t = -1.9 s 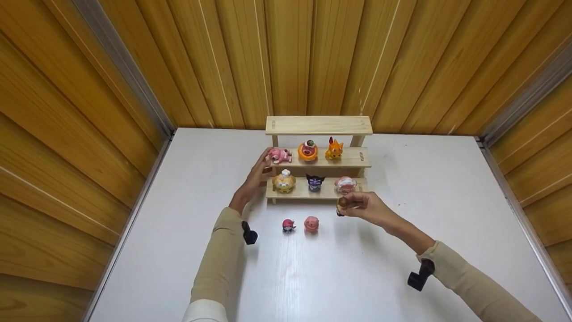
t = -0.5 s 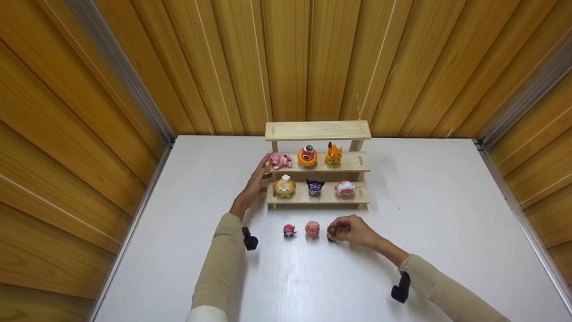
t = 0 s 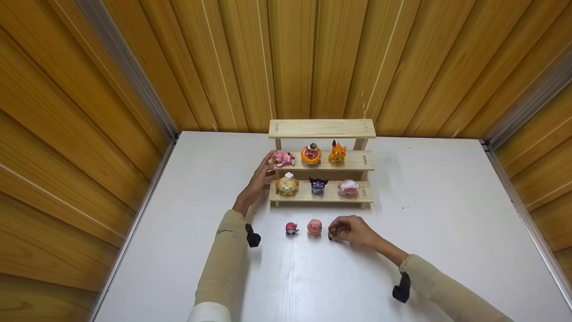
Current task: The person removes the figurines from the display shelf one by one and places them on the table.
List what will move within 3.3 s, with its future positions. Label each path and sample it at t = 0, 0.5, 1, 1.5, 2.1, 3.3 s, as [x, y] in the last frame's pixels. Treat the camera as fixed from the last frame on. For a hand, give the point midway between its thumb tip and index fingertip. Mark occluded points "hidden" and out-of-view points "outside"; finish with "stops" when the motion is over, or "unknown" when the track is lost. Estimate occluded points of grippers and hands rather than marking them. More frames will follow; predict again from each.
right hand: [337, 237] [336, 237] [345, 230] [356, 199] [359, 165] [339, 158]

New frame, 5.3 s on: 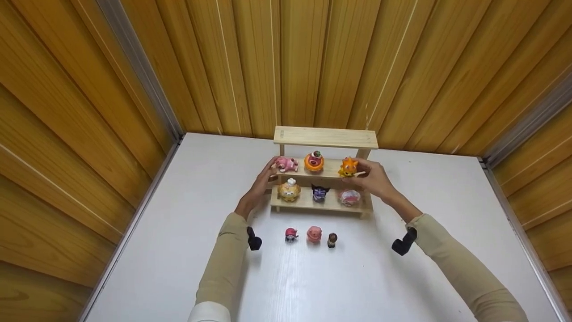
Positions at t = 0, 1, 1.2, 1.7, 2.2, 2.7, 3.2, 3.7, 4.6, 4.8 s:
orange figurine with flame tail: hidden [350, 184] [352, 190] [360, 212] [366, 225] [364, 233] [358, 234] [354, 238] [351, 243] [351, 243]

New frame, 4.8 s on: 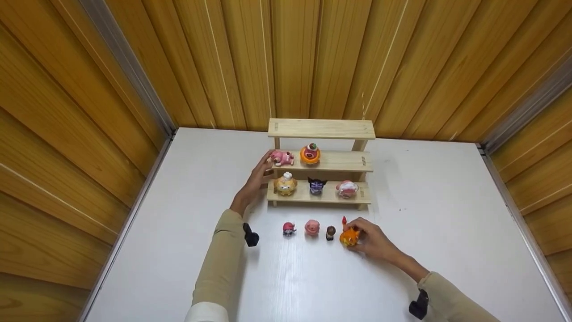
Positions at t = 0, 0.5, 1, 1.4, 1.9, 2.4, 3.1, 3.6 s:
right hand: [350, 242] [351, 241] [353, 239] [367, 233] [371, 218] [371, 193] [355, 166] [338, 159]

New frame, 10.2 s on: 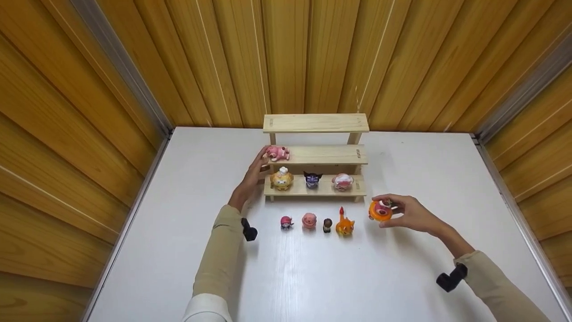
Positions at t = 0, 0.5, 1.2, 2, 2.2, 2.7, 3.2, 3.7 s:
round orange and pink bear figurine: [381, 210] [375, 224] [369, 227] stops
right hand: [381, 216] [375, 228] [369, 232] [369, 233] [371, 230] [386, 210] [373, 180] [352, 157]

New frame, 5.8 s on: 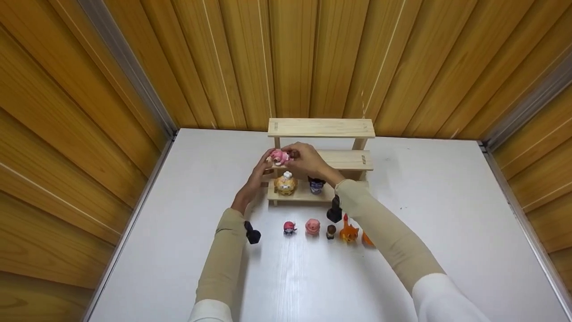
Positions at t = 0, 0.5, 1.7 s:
reclining pink bear figurine: hidden [284, 159] [304, 159]

